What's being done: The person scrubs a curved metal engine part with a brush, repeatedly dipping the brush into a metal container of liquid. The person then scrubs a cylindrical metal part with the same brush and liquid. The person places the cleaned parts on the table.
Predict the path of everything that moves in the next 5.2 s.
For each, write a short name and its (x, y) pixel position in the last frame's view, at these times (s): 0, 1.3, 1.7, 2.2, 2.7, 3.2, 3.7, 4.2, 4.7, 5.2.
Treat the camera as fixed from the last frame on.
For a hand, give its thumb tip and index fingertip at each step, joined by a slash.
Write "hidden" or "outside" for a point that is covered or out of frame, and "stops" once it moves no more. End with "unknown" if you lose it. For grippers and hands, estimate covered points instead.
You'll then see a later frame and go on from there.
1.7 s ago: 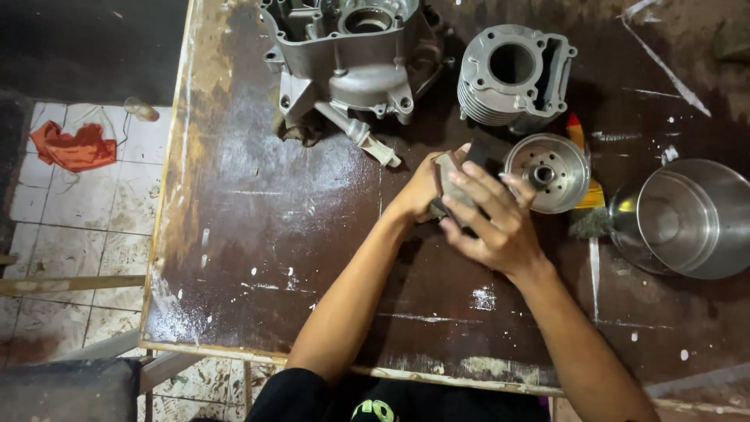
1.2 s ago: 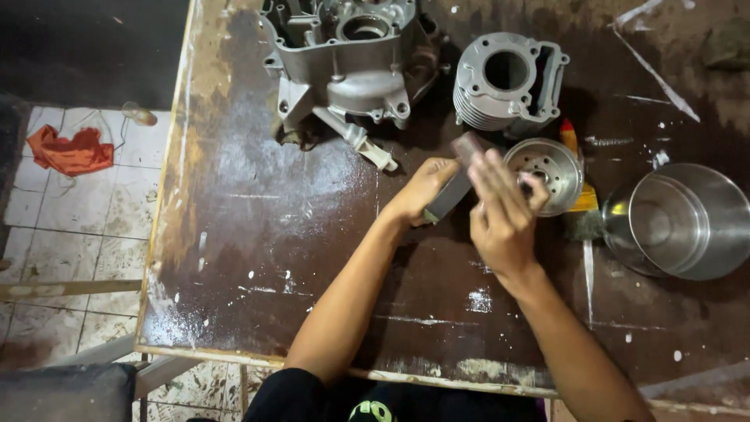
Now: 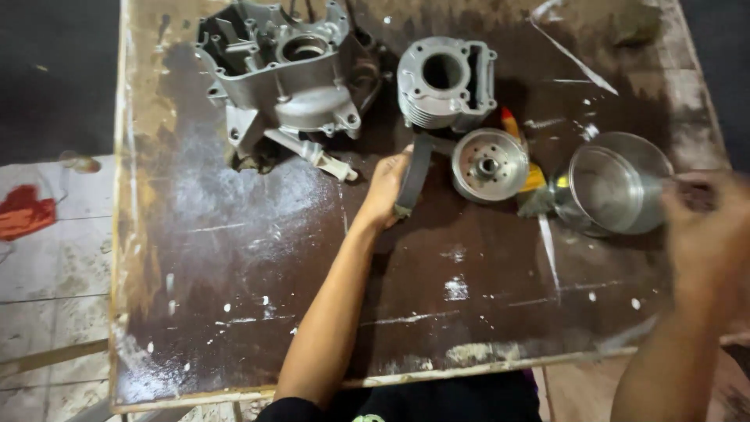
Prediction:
curved metal brake shoe: (415, 172) (403, 179) (422, 163) (401, 175) (402, 177) (411, 170) (403, 177) (405, 184) (407, 189) (409, 194)
flat reddish-brown scrubbing block: (696, 195) (633, 132) (397, 202) (407, 211) (415, 203) (404, 214) (406, 187) (413, 185) (409, 190) (426, 175)
left hand: (407, 151)/(417, 170) (397, 152)/(408, 173) (408, 164)/(419, 174) (397, 155)/(413, 164) (397, 157)/(411, 171) (402, 165)/(411, 183) (401, 158)/(416, 175) (406, 153)/(423, 176) (420, 171)/(426, 186) (414, 160)/(426, 186)
right hand: (662, 185)/(677, 179) (601, 142)/(619, 137) (410, 217)/(406, 207) (400, 225)/(410, 202) (419, 208)/(420, 198) (396, 230)/(405, 212) (397, 230)/(403, 199) (415, 203)/(416, 184) (407, 210)/(414, 181) (417, 205)/(431, 171)

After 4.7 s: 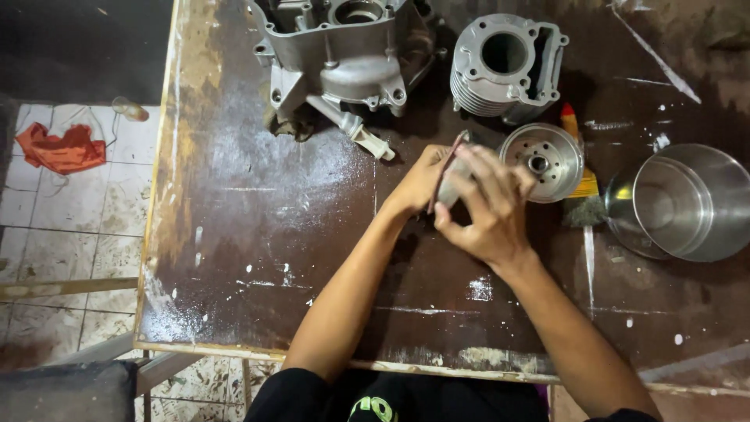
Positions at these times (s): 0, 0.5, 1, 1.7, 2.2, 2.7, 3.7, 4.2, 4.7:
curved metal brake shoe: (448, 171) (449, 178) (448, 188) (446, 192) (452, 187) (446, 179) (444, 159) (444, 156) (442, 170)
flat reddish-brown scrubbing block: (450, 173) (472, 160) (476, 160) (475, 196) (481, 168) (477, 172) (437, 211) (442, 209) (451, 196)
left hand: (466, 153)/(470, 171) (462, 141)/(470, 171) (463, 154)/(464, 179) (464, 159)/(467, 176) (464, 150)/(469, 176) (451, 143)/(465, 164) (443, 131)/(460, 156) (442, 131)/(452, 162) (446, 136)/(457, 162)
right hand: (444, 196)/(457, 165) (456, 192)/(478, 156) (469, 181)/(484, 142) (479, 193)/(472, 166) (482, 180)/(483, 147) (469, 189)/(469, 158) (447, 215)/(452, 215) (462, 210)/(457, 212) (455, 197)/(455, 189)

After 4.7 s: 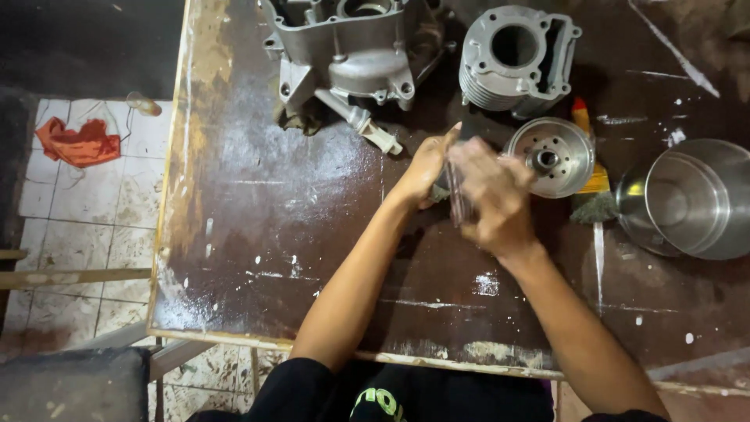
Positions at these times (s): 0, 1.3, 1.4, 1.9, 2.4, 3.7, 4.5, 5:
curved metal brake shoe: (451, 162) (464, 147) (455, 173) (446, 183) (467, 178) (461, 174) (446, 163) (450, 168)
flat reddish-brown scrubbing block: (459, 188) (455, 196) (477, 163) (468, 188) (500, 158) (500, 143) (493, 140) (486, 147)
left hand: (456, 127)/(467, 154) (460, 130)/(468, 158) (463, 133)/(471, 160) (465, 144)/(471, 167) (470, 153)/(477, 166) (464, 150)/(474, 156) (459, 144)/(463, 160) (466, 145)/(469, 164)
right hand: (463, 189)/(464, 181) (452, 199)/(463, 191) (468, 182)/(477, 167) (469, 183)/(474, 170) (497, 167)/(497, 136) (510, 160)/(493, 137) (491, 168)/(485, 135) (495, 176)/(483, 147)

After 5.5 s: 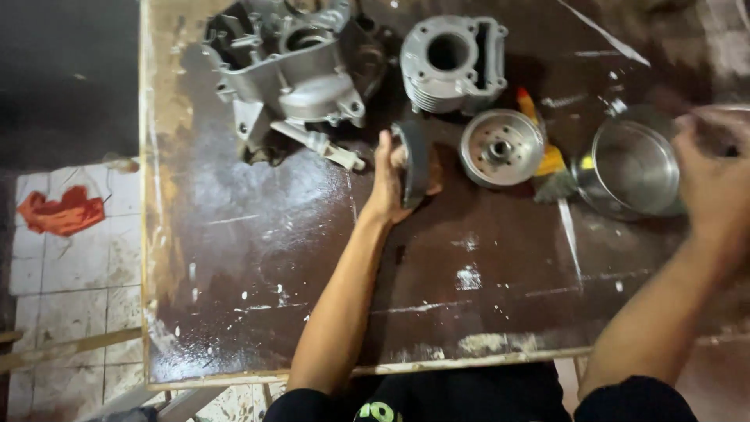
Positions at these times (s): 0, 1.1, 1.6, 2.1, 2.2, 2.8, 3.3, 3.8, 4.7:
curved metal brake shoe: (414, 162) (401, 152) (398, 149) (399, 151) (394, 148) (390, 151) (396, 150) (400, 149) (403, 156)
flat reddish-brown scrubbing block: (707, 135) (440, 135) (421, 152) (426, 142) (412, 152) (432, 154) (412, 168) (409, 172) (421, 159)
left hand: (388, 137)/(429, 157) (383, 130)/(414, 145) (382, 129)/(408, 149) (380, 130)/(404, 153) (379, 130)/(400, 159) (377, 132)/(404, 137) (388, 131)/(414, 132) (391, 131)/(413, 136) (394, 134)/(413, 143)
right hand: (676, 133)/(681, 127) (445, 150)/(432, 121) (426, 167)/(406, 140) (435, 158)/(415, 131) (436, 159)/(413, 134) (431, 161)/(419, 133) (426, 181)/(400, 159) (426, 183)/(400, 161) (428, 181)/(407, 160)

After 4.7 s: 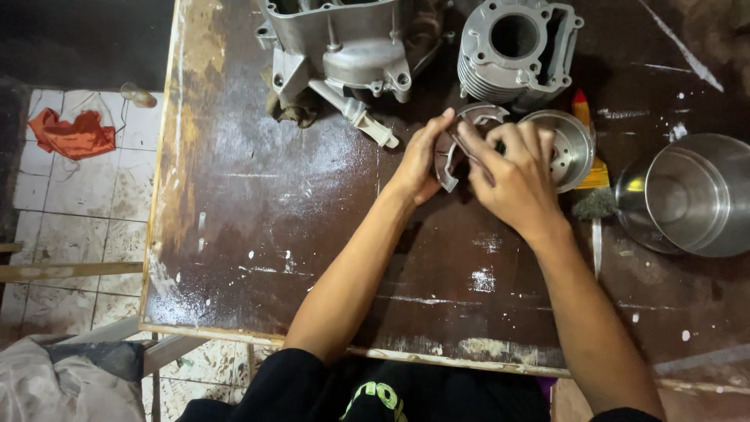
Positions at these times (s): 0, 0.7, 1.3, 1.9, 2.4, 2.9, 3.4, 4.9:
curved metal brake shoe: (449, 138) (450, 133) (451, 130) (447, 135) (447, 132) (454, 133) (453, 129) (483, 138)
flat reddish-brown scrubbing block: (470, 147) (475, 135) (459, 162) (463, 170) (503, 139) (480, 135) (463, 151) (522, 124)
left hand: (446, 113)/(462, 127) (440, 112)/(467, 117) (440, 107)/(476, 113) (442, 109)/(475, 114) (442, 107)/(471, 110) (447, 111)/(465, 119) (445, 106)/(464, 115) (468, 141)/(461, 162)
right hand: (471, 171)/(455, 144) (476, 170)/(454, 134) (467, 180)/(448, 154) (478, 180)/(456, 156) (503, 154)/(507, 115) (483, 158)/(474, 119) (468, 164)/(454, 132) (525, 148)/(519, 105)

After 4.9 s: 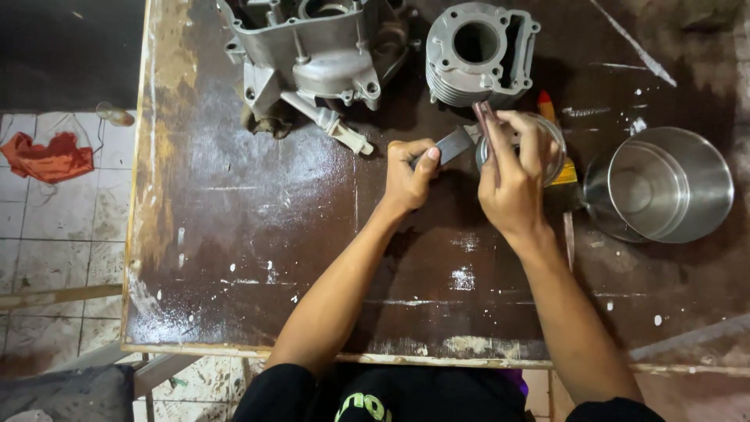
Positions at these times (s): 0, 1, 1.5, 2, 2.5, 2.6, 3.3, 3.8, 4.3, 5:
curved metal brake shoe: (451, 145) (445, 154) (459, 151) (442, 157) (449, 144) (444, 140) (451, 150) (419, 160) stops
flat reddish-brown scrubbing block: (485, 131) (467, 135) (448, 167) (465, 145) (505, 122) (577, 117) (630, 194) (633, 167) (622, 157) (598, 133)
round metal flywheel with holes: (530, 149) (530, 149) (530, 149) (530, 149) (530, 149) (530, 149) (530, 149) (530, 149) (519, 150) (471, 172)
left hand: (437, 149)/(433, 170) (422, 147)/(442, 162) (425, 152)/(446, 158) (426, 150)/(449, 154) (420, 144)/(441, 162) (416, 144)/(441, 158) (458, 167)/(439, 156) (514, 216)/(522, 166) (515, 192)/(535, 151) (476, 197)/(464, 179)
right hand: (490, 154)/(480, 113) (479, 155)/(465, 127) (461, 168)/(438, 154) (471, 175)/(457, 139) (516, 141)/(517, 116) (578, 141)/(584, 125) (617, 215)/(621, 184) (617, 203)/(630, 161) (634, 197)/(624, 184) (599, 146)/(608, 149)

